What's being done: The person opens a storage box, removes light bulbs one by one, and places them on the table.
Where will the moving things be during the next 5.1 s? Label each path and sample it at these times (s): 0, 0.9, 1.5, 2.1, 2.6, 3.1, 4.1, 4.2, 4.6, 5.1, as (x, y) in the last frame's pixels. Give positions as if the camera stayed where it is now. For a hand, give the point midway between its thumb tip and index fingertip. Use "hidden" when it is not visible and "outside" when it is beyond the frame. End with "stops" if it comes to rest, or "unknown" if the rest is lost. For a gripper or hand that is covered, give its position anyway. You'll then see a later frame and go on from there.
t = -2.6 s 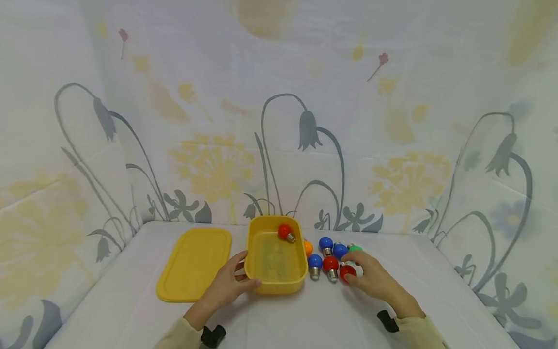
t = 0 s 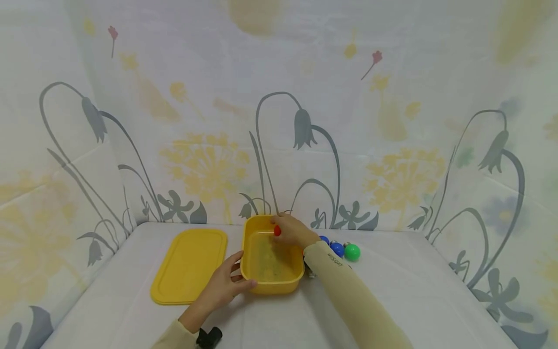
red light bulb: (278, 231) (274, 237) (272, 240) (281, 235) (306, 241) (337, 247) (361, 264) (361, 264) (361, 265) hidden
right hand: (273, 231) (272, 240) (270, 241) (279, 236) (303, 242) (334, 247) (360, 262) stops

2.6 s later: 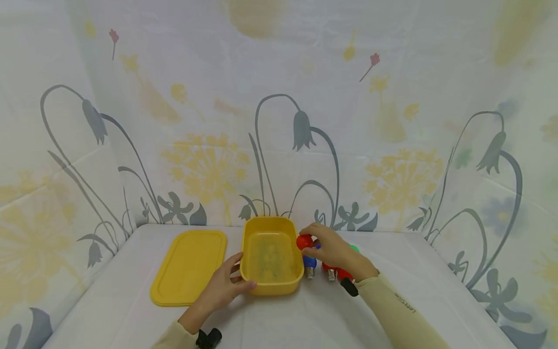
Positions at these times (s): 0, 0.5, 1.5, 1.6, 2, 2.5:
red light bulb: (305, 242) (336, 248) (361, 265) (360, 265) (360, 266) hidden
right hand: (303, 243) (334, 248) (359, 262) stops

